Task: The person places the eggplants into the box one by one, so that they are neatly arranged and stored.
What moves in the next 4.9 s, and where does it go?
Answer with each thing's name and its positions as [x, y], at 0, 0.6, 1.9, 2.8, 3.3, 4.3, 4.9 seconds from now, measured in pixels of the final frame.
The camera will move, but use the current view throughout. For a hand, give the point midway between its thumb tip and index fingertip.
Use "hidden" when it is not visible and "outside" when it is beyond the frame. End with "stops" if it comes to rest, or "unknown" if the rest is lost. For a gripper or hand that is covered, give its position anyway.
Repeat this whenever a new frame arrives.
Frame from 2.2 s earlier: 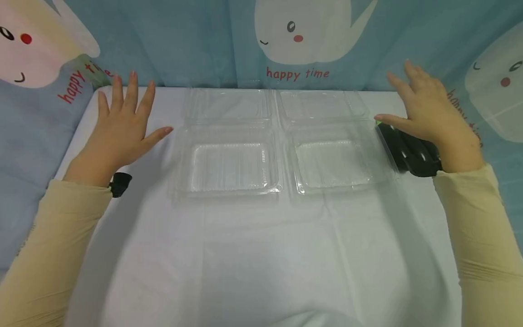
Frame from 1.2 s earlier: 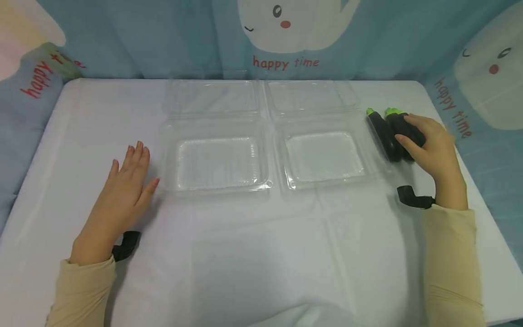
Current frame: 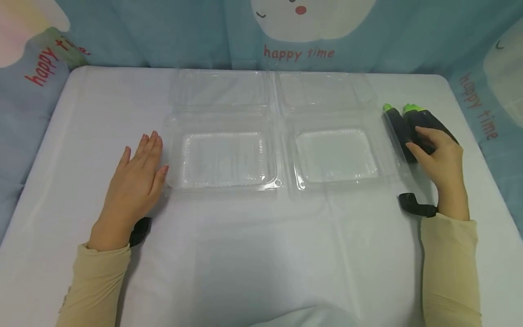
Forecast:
slender dark eggplant with green stem: [400, 134] [400, 132] [402, 128] [406, 125] [409, 122] [413, 117] [415, 115]
right hand: [412, 133] [408, 139] [411, 136] [414, 132] [418, 133] [422, 130] [426, 127]

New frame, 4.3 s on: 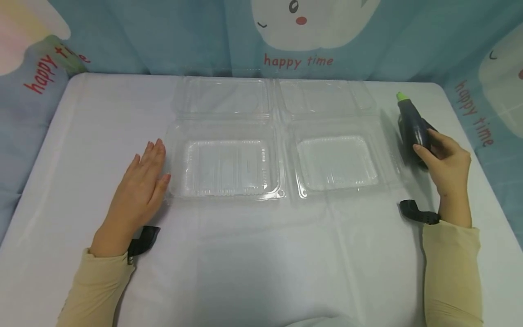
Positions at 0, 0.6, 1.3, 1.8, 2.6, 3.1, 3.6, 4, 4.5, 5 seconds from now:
slender dark eggplant with green stem: [413, 124] [414, 122] [413, 115] [400, 112] [359, 104] [337, 103] [311, 108] [285, 119] [261, 136] [244, 152]
right hand: [422, 137] [425, 134] [423, 128] [409, 128] [372, 121] [353, 121] [331, 128] [306, 135] [283, 150] [265, 164]

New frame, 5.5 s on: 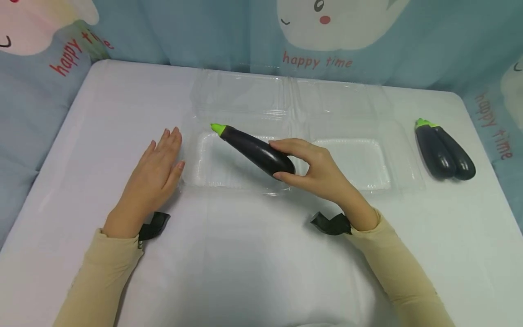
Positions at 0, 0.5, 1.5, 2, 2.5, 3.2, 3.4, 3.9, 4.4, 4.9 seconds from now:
slender dark eggplant with green stem: [255, 151] [248, 161] [247, 173] [245, 171] [246, 172] [247, 178] stops
right hand: [269, 163] [261, 170] [257, 175] [257, 176] [259, 177] [266, 166] [281, 157] [313, 151] [346, 147] [355, 143]

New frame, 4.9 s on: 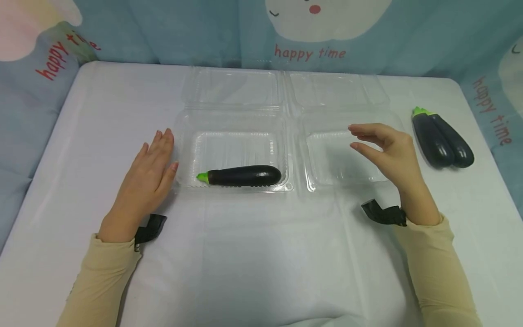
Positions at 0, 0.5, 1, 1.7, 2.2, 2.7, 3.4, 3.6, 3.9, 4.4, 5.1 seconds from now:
right hand: [350, 137] [369, 128] [393, 121] [416, 119] [428, 120] [441, 122] [445, 126] [442, 128] [444, 130] [444, 133] [440, 136]

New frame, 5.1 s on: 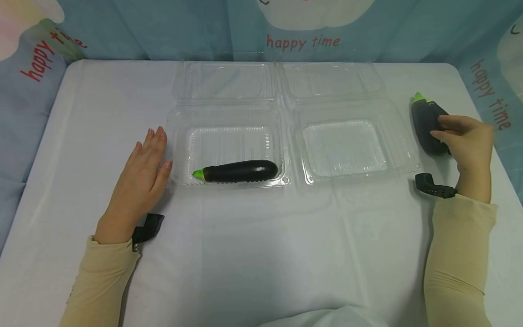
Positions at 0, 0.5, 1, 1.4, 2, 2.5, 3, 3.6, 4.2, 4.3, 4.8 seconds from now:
plump dark eggplant with green stem: [428, 125] [429, 124] [425, 124] [423, 124] [420, 124] [419, 123] [417, 124] [416, 122] [425, 115] [426, 113] [428, 104]
right hand: [438, 123] [437, 124] [434, 125] [431, 125] [429, 125] [423, 126] [425, 127] [424, 126] [431, 120] [432, 120] [434, 113]

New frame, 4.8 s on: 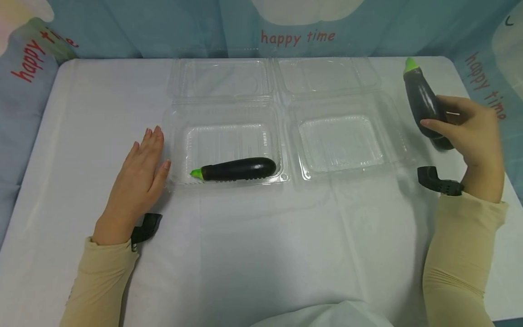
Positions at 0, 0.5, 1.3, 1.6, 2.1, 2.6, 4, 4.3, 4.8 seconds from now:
plump dark eggplant with green stem: [423, 99] [418, 95] [401, 95] [397, 95] [390, 96] [384, 98] [371, 101] [363, 94] [342, 87]
right hand: [429, 108] [424, 105] [409, 107] [405, 107] [400, 109] [393, 111] [380, 115] [374, 111] [354, 105]

